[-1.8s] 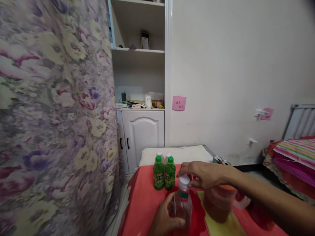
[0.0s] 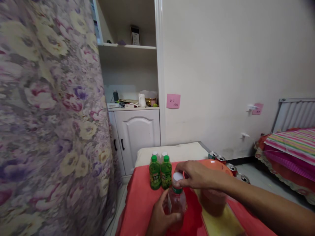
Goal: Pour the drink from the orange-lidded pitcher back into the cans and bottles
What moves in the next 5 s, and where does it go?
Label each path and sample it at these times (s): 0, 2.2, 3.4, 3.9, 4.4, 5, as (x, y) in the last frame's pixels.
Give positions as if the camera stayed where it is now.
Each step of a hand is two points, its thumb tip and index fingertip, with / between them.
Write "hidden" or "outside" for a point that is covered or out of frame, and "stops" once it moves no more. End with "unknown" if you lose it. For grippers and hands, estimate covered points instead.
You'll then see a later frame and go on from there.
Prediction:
clear bottle with white cap: (177, 198) (202, 151) (203, 153) stops
right hand: (179, 186)/(178, 180) (199, 141)/(199, 138) (201, 144)/(201, 141) (206, 143)/(204, 137) (173, 162)/(166, 154) (168, 165)/(166, 161)

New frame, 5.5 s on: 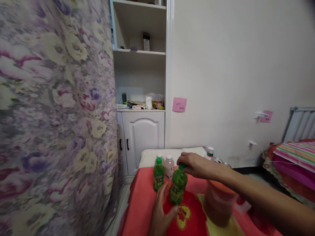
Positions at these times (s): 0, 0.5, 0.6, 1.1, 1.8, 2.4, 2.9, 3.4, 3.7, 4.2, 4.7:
green plastic bottle: (178, 186) (173, 197) (174, 198) (177, 199) (180, 208) (177, 207) (172, 201) (172, 199) (174, 200) (173, 199) (177, 203)
green bottle cap: (182, 166) (182, 177) (184, 179) (186, 179) (188, 181) (195, 172) outside (258, 230) (251, 229) (249, 230) (250, 234)
left hand: (176, 206)/(168, 185) (175, 212)/(169, 188) (175, 210)/(169, 188) (177, 212)/(174, 190) (185, 221)/(183, 197) (184, 217)/(178, 194) (180, 205)/(172, 189) (181, 204)/(172, 187) (183, 204)/(175, 189) (182, 203)/(173, 187) (186, 207)/(176, 189)
right hand: (185, 170)/(178, 167) (184, 184)/(182, 175) (184, 179)/(186, 179) (185, 179)/(187, 180) (188, 185)/(184, 177) (198, 178)/(191, 172) outside (253, 230)/(250, 226) (252, 233)/(244, 224) (253, 235)/(247, 224) (218, 232)/(209, 215)

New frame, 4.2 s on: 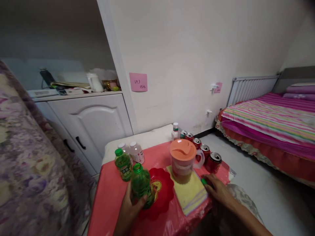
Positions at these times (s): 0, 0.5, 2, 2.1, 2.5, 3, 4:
left hand: (145, 191)/(138, 177) (149, 194)/(141, 178) (147, 193)/(140, 180) (147, 193)/(140, 181) (150, 198)/(144, 181) (149, 199)/(144, 179) (150, 207)/(146, 180)
right hand: (205, 184)/(202, 177) (178, 201)/(172, 189) (202, 159)/(200, 155) (201, 159)/(199, 155) (196, 154)/(199, 162) (191, 150)/(196, 159) (173, 145)/(185, 149)

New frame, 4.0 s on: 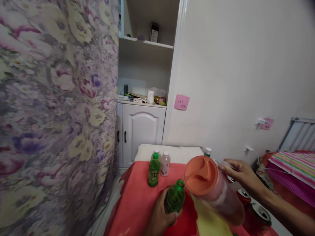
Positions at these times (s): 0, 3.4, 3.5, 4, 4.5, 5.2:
right hand: (218, 165)/(229, 176) (213, 161)/(225, 169) (213, 161)/(227, 169) (213, 161)/(227, 170) (213, 161)/(227, 171) (214, 162)/(229, 169)

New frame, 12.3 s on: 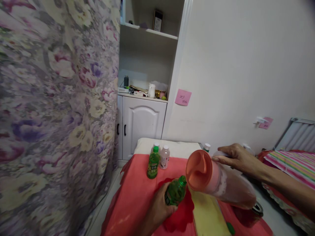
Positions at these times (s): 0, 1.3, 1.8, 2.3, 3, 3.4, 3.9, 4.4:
orange-lidded pitcher: (220, 180) (219, 180) (218, 181) (218, 180) (217, 181) (211, 185) (211, 184) hidden
right hand: (213, 157)/(227, 164) (212, 157)/(226, 164) (211, 158)/(225, 164) (211, 157)/(225, 164) (212, 157)/(224, 165) (217, 160)/(228, 171) (230, 169)/(236, 181) unknown

